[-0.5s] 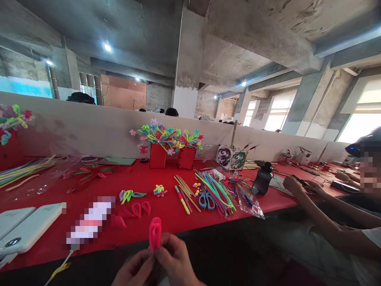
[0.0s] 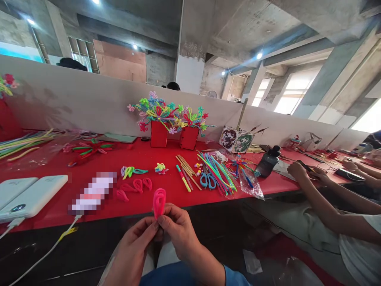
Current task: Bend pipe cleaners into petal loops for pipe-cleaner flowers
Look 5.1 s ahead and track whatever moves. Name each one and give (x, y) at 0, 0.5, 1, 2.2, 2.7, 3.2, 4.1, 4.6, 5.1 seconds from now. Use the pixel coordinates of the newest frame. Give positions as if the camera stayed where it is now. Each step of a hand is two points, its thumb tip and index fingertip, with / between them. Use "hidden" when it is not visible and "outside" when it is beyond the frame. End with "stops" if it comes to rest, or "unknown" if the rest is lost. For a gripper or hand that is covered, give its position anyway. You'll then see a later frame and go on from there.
pink pipe-cleaner petal loop: (159, 203) (159, 217) (138, 187) (135, 191) stops
wooden stick: hidden hidden hidden hidden hidden (172, 171) (158, 195) (154, 195) (153, 197)
left hand: (161, 221)/(161, 229) (159, 232)/(159, 243) (153, 229)/(153, 234) unknown
right hand: (159, 217)/(157, 219) (157, 233)/(156, 237) (144, 196)/(142, 191) (193, 169)/(193, 170) (192, 172)/(193, 170) (185, 185)/(181, 183) (174, 208)/(170, 210) (170, 209)/(165, 214) (170, 209)/(167, 219)

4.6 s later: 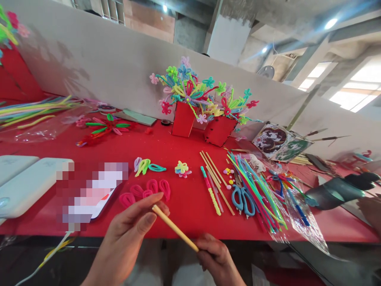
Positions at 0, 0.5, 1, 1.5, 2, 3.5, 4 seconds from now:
wooden stick: (176, 229) (174, 231) (172, 236) (172, 234) (172, 232) (202, 212) (204, 209)
left hand: (156, 209)/(158, 196) (152, 212)/(156, 204) (145, 212)/(146, 212) (148, 218)/(152, 212) (144, 215)/(145, 207) (163, 213)/(166, 211) (165, 209)/(169, 213)
right hand: (196, 252)/(188, 256) (196, 252)/(189, 263) (200, 253)/(190, 253) (199, 252)/(193, 263) (200, 250)/(193, 250) (232, 212)/(230, 208) (232, 210)/(231, 206)

